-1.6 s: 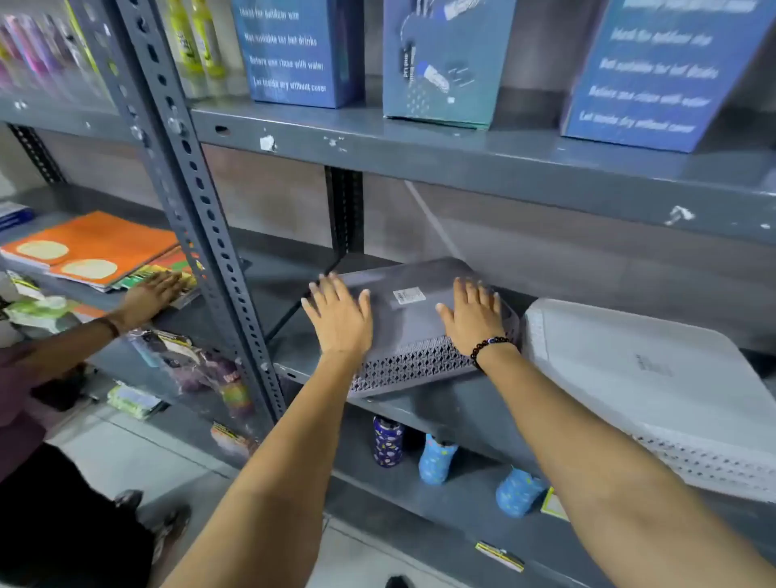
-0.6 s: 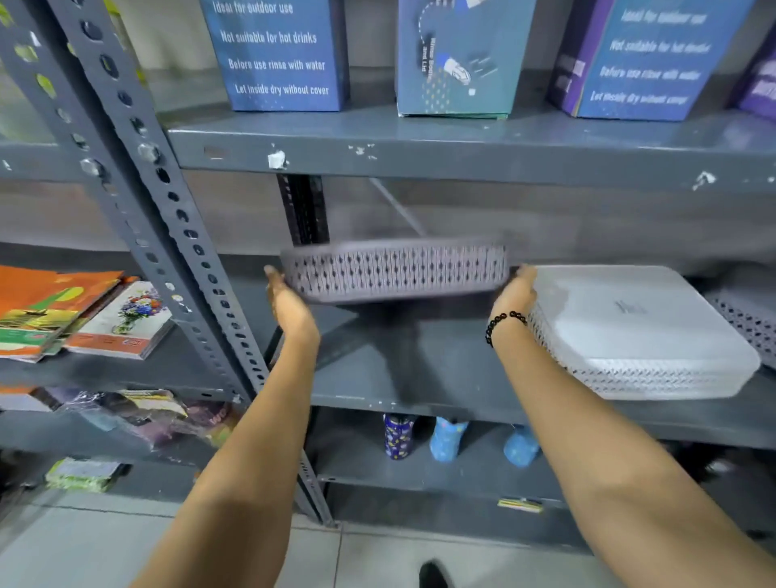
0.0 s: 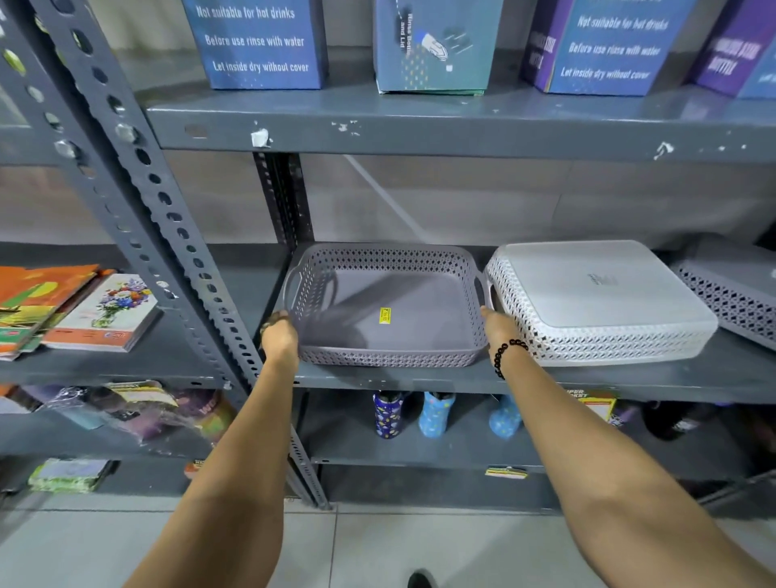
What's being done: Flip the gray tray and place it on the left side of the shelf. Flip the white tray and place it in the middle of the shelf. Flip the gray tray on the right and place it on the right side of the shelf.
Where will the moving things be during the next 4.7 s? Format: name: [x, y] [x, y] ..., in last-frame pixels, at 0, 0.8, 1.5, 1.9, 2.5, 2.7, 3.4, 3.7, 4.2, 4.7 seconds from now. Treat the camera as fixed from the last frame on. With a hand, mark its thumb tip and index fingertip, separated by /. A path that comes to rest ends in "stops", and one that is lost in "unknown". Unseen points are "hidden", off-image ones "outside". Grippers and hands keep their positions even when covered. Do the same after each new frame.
white perforated plastic tray: [599, 299] [599, 299] [594, 301] [602, 265] [587, 306] [583, 308] [557, 307] stops
gray perforated plastic tray: [734, 287] [734, 287] [734, 287] [734, 287] [734, 287] [734, 287] [734, 287] outside outside outside
left hand: [287, 315]/[288, 317] [475, 249]/[468, 251] [523, 250]/[499, 270] [504, 238]/[490, 251] [506, 317]/[509, 319] [505, 318]/[493, 306] [691, 258]/[679, 258] [740, 230]/[715, 234] [729, 236]/[686, 250] [709, 222]/[676, 250]
right hand: [482, 309]/[478, 320] [581, 268]/[587, 255] [680, 257]/[675, 278] [729, 245]/[700, 261] [690, 311]/[674, 306] [687, 309]/[672, 306] outside outside outside outside

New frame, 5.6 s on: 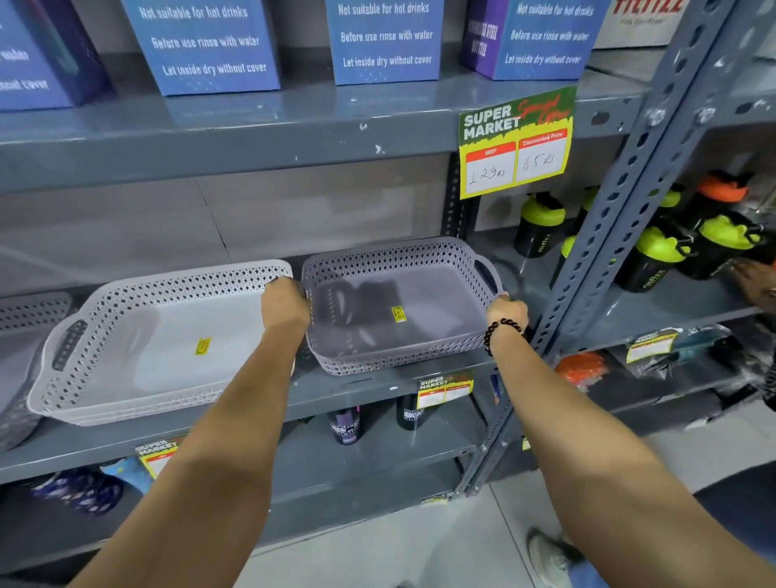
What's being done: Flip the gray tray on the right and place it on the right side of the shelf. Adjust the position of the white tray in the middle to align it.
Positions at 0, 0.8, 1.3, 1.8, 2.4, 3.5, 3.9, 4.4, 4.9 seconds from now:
white perforated plastic tray: [170, 342] [205, 337] [208, 338] [207, 339] [208, 338] [211, 338] [211, 339] [215, 341] [215, 344]
left hand: [293, 301]/[301, 305] [78, 309]/[52, 317] [62, 321]/[64, 345] [54, 332]/[60, 307] [60, 330]/[65, 311] [66, 327]/[75, 302] [56, 335]/[76, 303] [56, 340]/[74, 307] [53, 348]/[73, 314]
right hand: [506, 296]/[503, 310] [303, 274]/[327, 277] [273, 283]/[289, 292] [295, 301]/[298, 275] [299, 304]/[298, 275] [297, 304]/[298, 272] [302, 307]/[300, 273] stops

